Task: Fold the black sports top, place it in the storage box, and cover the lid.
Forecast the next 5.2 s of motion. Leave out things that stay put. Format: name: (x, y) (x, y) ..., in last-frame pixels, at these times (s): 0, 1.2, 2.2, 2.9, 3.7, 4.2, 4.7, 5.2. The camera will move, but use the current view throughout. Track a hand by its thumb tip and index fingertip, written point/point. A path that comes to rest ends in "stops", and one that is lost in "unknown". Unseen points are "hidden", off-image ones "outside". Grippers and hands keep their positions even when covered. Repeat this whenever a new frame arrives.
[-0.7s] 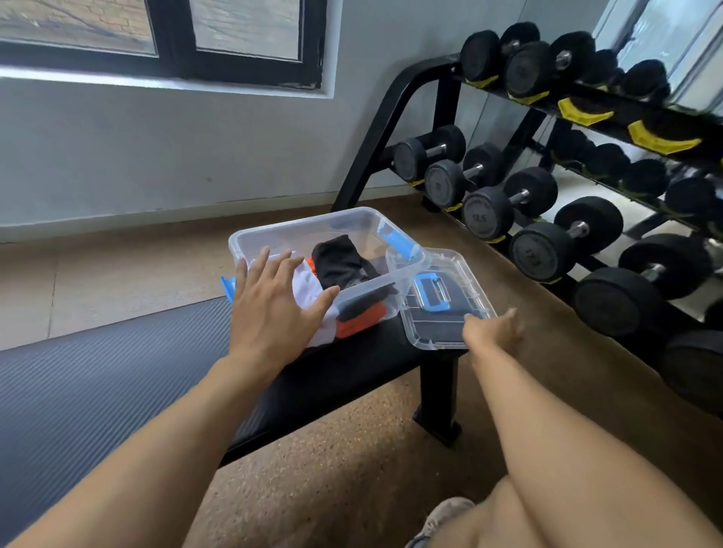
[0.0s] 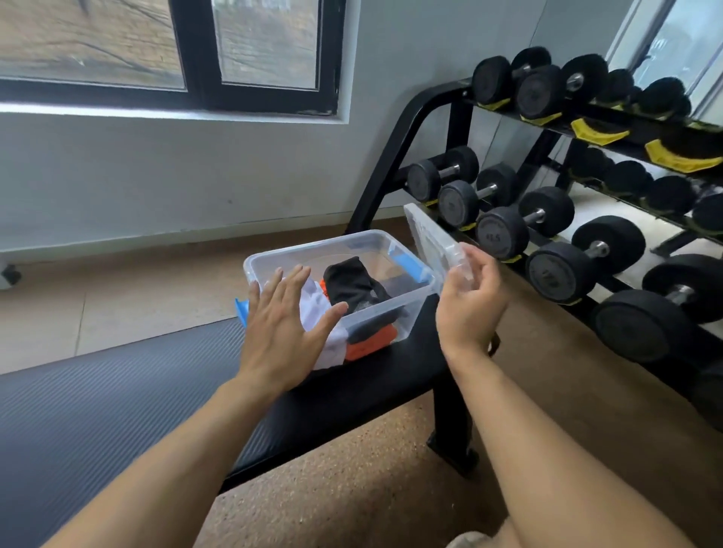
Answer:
clear plastic lid with blue handle: (438, 244) (340, 277) (341, 277) (338, 279) (339, 280) (339, 280) (365, 277) (366, 269)
clear storage box with blue latches: (342, 303) (342, 303) (340, 312) (338, 314) (339, 316) (339, 315) (364, 308) (367, 300)
left hand: (340, 303)/(308, 265) (270, 277)/(237, 251) (280, 287)/(248, 260) (277, 298)/(221, 267) (258, 295)/(239, 264) (274, 289)/(243, 258) (328, 292)/(275, 265) (328, 291)/(281, 259)
right hand: (458, 267)/(465, 247) (308, 319)/(330, 294) (414, 270)/(431, 263) (423, 269)/(433, 263) (423, 274)/(415, 281) (431, 272)/(430, 269) (428, 287)/(467, 273) (429, 272)/(454, 260)

